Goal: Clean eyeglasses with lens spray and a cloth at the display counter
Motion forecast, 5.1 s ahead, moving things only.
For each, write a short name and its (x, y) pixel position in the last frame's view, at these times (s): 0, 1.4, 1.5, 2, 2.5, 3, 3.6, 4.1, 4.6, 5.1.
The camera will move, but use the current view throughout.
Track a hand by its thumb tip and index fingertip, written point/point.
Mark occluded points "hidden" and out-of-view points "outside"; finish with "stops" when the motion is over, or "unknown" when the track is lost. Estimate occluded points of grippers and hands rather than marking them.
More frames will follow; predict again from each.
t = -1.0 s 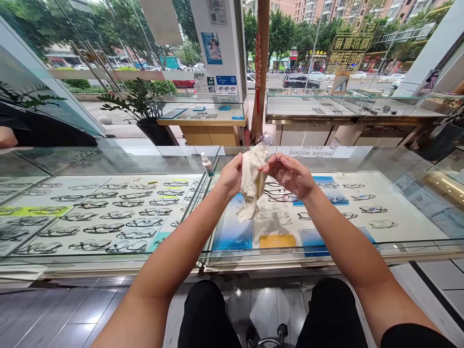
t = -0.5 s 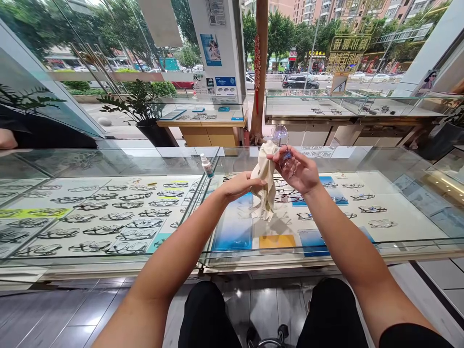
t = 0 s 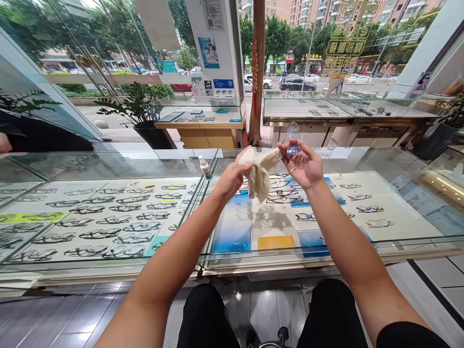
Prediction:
cream cleaning cloth: (258, 171) (265, 175) (266, 175) (265, 181) (264, 181) (263, 183) (262, 184) (259, 182) (259, 180) (262, 179)
thin-framed eyeglasses: (292, 143) (278, 156) (278, 154) (276, 151) (272, 151) (268, 149) stops
left hand: (253, 163)/(257, 154) (264, 174)/(266, 178) (265, 175)/(267, 176) (266, 169)/(256, 167) (265, 170)/(265, 179) (263, 166)/(257, 171) (265, 171)/(270, 180) (269, 175)/(267, 181) (265, 169)/(264, 173) (260, 163)/(261, 175)
right hand: (298, 138)/(291, 142) (271, 154)/(266, 155) (272, 153)/(268, 155) (267, 157)/(262, 160) (264, 160)/(260, 162) (263, 162)/(259, 164) (263, 163)/(258, 167) (263, 161)/(254, 165) (268, 157)/(253, 162) (264, 160)/(256, 159)

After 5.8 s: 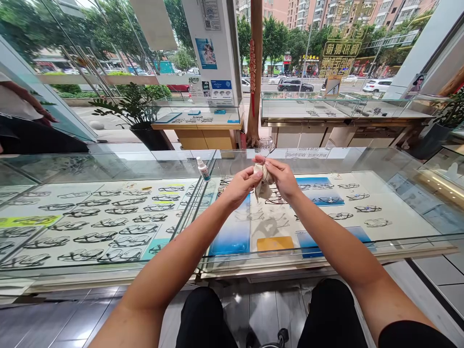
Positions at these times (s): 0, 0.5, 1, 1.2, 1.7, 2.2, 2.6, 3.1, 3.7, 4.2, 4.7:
cream cleaning cloth: (261, 182) (262, 189) (255, 184) (258, 183) (253, 182) (260, 183) (256, 180) (259, 182) (255, 177) (258, 176) (253, 172)
thin-framed eyeglasses: (265, 152) (266, 156) (268, 158) (266, 157) (265, 157) (263, 154) (263, 153) (262, 156) (262, 158) (256, 157) (248, 157)
left hand: (264, 171)/(264, 175) (265, 172)/(266, 180) (261, 164)/(259, 173) (263, 168)/(262, 172) (260, 164)/(260, 171) (265, 173)/(266, 174) (265, 170)/(262, 170) (262, 170)/(264, 174) (259, 166)/(263, 169) (250, 160)/(253, 172) (240, 153)/(249, 167)
right hand: (263, 162)/(254, 160) (260, 164)/(250, 163) (259, 165)/(248, 167) (264, 161)/(250, 161) (267, 161)/(245, 165) (264, 162)/(253, 165) (262, 161)/(246, 165) (263, 164)/(252, 164) (258, 168)/(251, 171) (267, 159)/(262, 160) (257, 170)/(254, 177)

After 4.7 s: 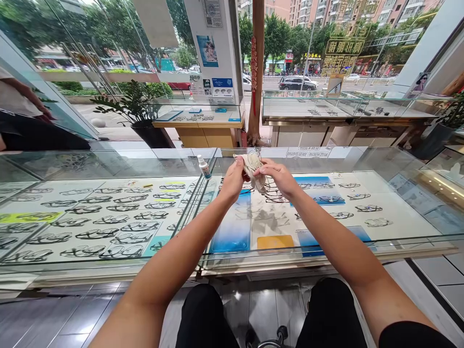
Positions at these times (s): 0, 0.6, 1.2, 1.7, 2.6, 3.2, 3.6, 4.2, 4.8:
cream cleaning cloth: (254, 170) (252, 176) (251, 178) (256, 180) (249, 182) (248, 183) (252, 180) (247, 182) (248, 182)
left hand: (241, 151)/(250, 166) (247, 157)/(250, 172) (259, 164)/(255, 168) (251, 160)/(257, 169) (253, 159)/(253, 170) (259, 164)/(253, 168) (252, 160)/(253, 166) (248, 157)/(250, 170) (257, 162)/(253, 168)
right hand: (258, 169)/(254, 176) (257, 174)/(254, 181) (255, 175)/(254, 183) (261, 174)/(259, 183) (257, 177)/(256, 186) (255, 177)/(255, 185) (256, 174)/(255, 180) (251, 177)/(251, 184) (253, 177)/(252, 185)

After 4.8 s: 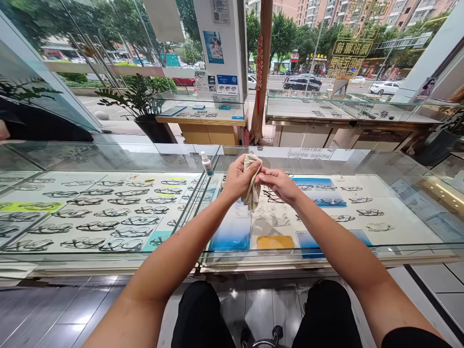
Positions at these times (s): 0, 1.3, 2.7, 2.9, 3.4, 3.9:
cream cleaning cloth: (252, 181) (255, 168) (290, 235) (287, 234) (290, 233) (238, 249)
thin-framed eyeglasses: hidden (253, 158) (290, 159) (285, 160) (292, 159) (296, 158)
left hand: (262, 161)/(257, 166) (256, 156)/(250, 159) (285, 234)/(292, 231) (281, 194)/(276, 199) (282, 221)/(296, 214) (231, 242)/(239, 238)
right hand: (257, 176)/(256, 184) (262, 170)/(261, 176) (282, 153)/(278, 162) (279, 154)/(275, 165) (285, 152)/(281, 163) (287, 152)/(282, 162)

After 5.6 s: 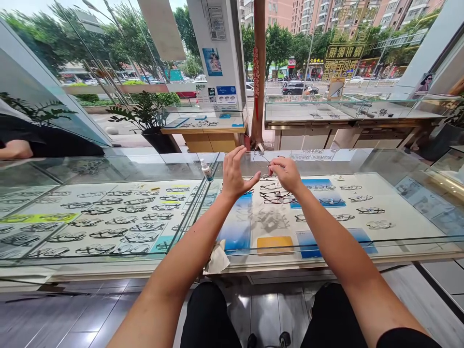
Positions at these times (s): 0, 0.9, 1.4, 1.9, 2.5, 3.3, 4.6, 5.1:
thin-framed eyeglasses: (264, 164) (260, 166) (255, 164) (255, 160) stops
left hand: (260, 171)/(248, 151) (263, 172)/(258, 161) (251, 163)/(240, 154) (250, 161)/(236, 149) (252, 162)/(240, 153) (250, 161)/(237, 152) stops
right hand: (271, 167)/(271, 177) (266, 169)/(267, 176) (263, 167)/(268, 152) (266, 162)/(272, 150) (265, 162)/(272, 150) (265, 162)/(273, 151) stops

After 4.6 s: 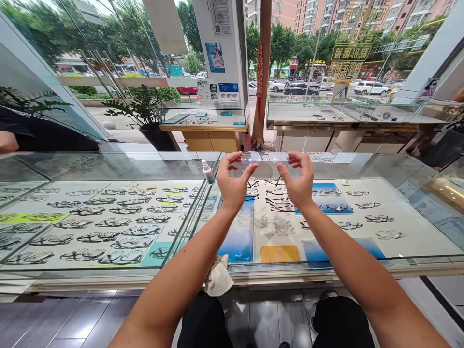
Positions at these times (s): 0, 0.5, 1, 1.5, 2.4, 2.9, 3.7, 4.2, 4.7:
right hand: (278, 164)/(286, 155) (278, 165)/(287, 156) (280, 164)/(288, 154) (283, 162)/(289, 152) (281, 163)/(288, 151) (279, 167)/(286, 154) (292, 159)/(285, 158) (288, 159)/(284, 159) (285, 159)/(282, 160)

